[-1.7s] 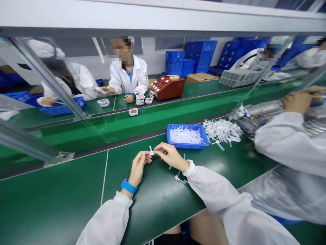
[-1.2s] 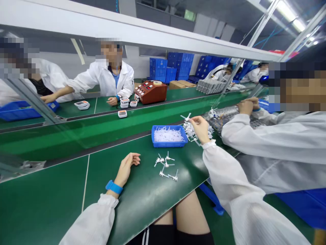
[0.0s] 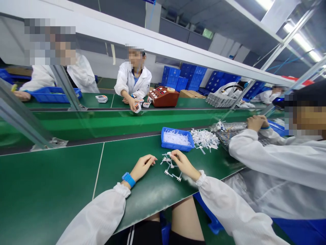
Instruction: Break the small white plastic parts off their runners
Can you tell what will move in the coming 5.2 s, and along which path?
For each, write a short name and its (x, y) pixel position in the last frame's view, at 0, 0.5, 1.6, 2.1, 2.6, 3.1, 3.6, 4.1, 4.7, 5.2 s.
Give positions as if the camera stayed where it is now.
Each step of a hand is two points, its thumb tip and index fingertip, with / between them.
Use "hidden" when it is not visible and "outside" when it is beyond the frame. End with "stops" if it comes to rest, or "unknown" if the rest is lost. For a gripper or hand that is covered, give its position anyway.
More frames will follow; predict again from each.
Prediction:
white ribbed plastic part with tail: (169, 154) (152, 157) (151, 155) (148, 152) (149, 152) (148, 152) (148, 152) (148, 152) (149, 152) (146, 151)
translucent plastic strip: hidden hidden (169, 130) (152, 142) (151, 149) (151, 150) stops
left hand: (156, 158)/(158, 161) (152, 155)/(153, 157) (151, 154)/(152, 157) (148, 151)/(149, 153) (149, 151)/(151, 154) (148, 151)/(149, 152) (148, 151)/(149, 153) (148, 151)/(148, 154) (149, 151)/(149, 154) (146, 150)/(147, 151)
right hand: (171, 156)/(171, 157) (152, 159)/(153, 160) (169, 131)/(171, 131) (152, 143)/(154, 143) (152, 150)/(152, 152) (152, 150)/(150, 153) (152, 150)/(150, 153) stops

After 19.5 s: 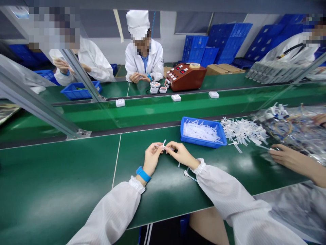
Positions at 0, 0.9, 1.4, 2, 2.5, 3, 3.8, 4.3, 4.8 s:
white ribbed plastic part with tail: (164, 147) (165, 147) (164, 147) (164, 147) (163, 144) (170, 141) hidden hidden hidden
translucent plastic strip: (165, 148) (166, 148) (166, 148) (165, 147) (162, 143) (164, 140) hidden hidden hidden
white ribbed plastic part with tail: hidden hidden hidden hidden hidden (206, 182) (206, 182) (206, 182) (191, 164)
right hand: (166, 149)/(165, 151) (165, 148)/(166, 150) (166, 148)/(166, 150) (166, 146)/(167, 150) (167, 143)/(167, 145) (177, 143)/(175, 146) (223, 151)/(219, 148) (213, 181)/(209, 182) (197, 167)/(194, 170)

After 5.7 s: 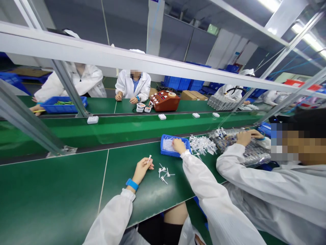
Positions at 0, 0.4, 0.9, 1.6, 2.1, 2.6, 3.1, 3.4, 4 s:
white ribbed plastic part with tail: (150, 158) (149, 159) (149, 159) (150, 154) (154, 156) (156, 158) (155, 158) (156, 158) (160, 162)
translucent plastic strip: hidden (171, 139) (170, 154) (171, 158) (170, 159) (170, 160) (168, 160) stops
left hand: (152, 161)/(152, 161) (149, 159)/(150, 161) (149, 161)/(150, 158) (151, 156)/(150, 156) (155, 157)/(152, 159) (157, 159)/(156, 155) (158, 160)/(159, 157) (158, 160)/(160, 159) (162, 164)/(164, 162)
right hand: (173, 144)/(172, 144) (172, 138)/(172, 139) (172, 154)/(171, 153) (172, 160)/(171, 159) (171, 160)/(171, 160) (172, 160)/(171, 160) (170, 161)/(168, 162) (169, 161)/(167, 162) (168, 162)/(165, 163)

